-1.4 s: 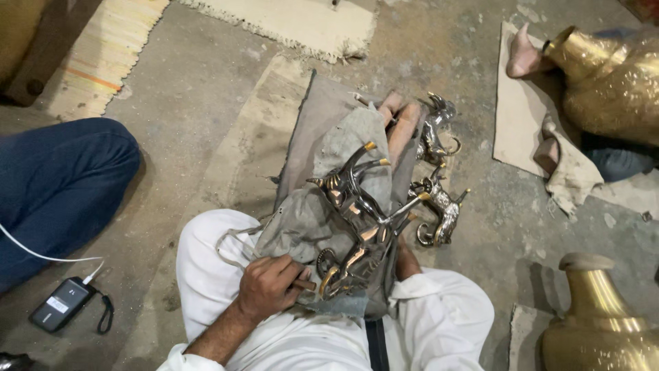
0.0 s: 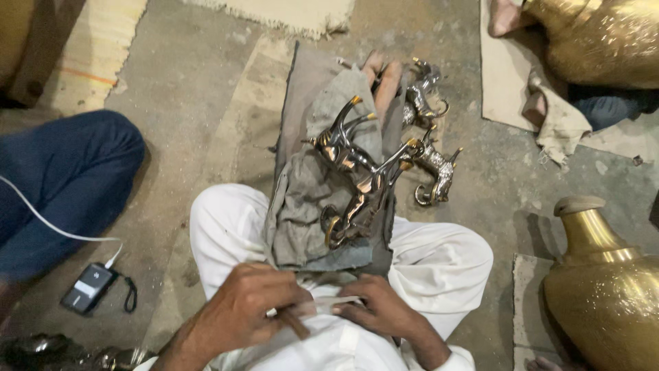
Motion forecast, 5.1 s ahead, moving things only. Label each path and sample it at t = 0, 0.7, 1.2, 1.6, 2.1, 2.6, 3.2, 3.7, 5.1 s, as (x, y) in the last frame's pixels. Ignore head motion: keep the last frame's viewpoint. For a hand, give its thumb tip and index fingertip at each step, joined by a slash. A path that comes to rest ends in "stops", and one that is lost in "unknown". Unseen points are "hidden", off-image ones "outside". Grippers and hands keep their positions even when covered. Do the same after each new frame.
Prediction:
large shiny metal horned animal figurine: (362, 175) (363, 178) (364, 197) (353, 197) (358, 198) (361, 193) (361, 190) (355, 195) (350, 191)
grey cloth strap: (324, 304) (351, 136) (334, 160) (310, 145) (359, 159) (362, 154) (354, 152) (296, 149) (315, 143)
short brown wooden stick: (292, 324) (303, 259) (308, 227) (228, 108) (328, 134) (327, 131) (318, 130) (205, 157) hidden
left hand: (297, 316)/(297, 301) (331, 173)/(298, 147) (324, 231)/(302, 216) (257, 120)/(243, 99) (339, 135)/(336, 125) (343, 130)/(331, 131) (347, 128)/(332, 128) (224, 155)/(221, 145) (293, 163)/(276, 166)
right hand: (339, 313)/(340, 300) (401, 136)/(404, 123) (384, 143)/(375, 136) (378, 146)/(371, 142) (391, 169)/(388, 151) (366, 134)/(375, 144) (378, 163)/(384, 139) (381, 168)/(387, 143) (376, 161)/(384, 139)

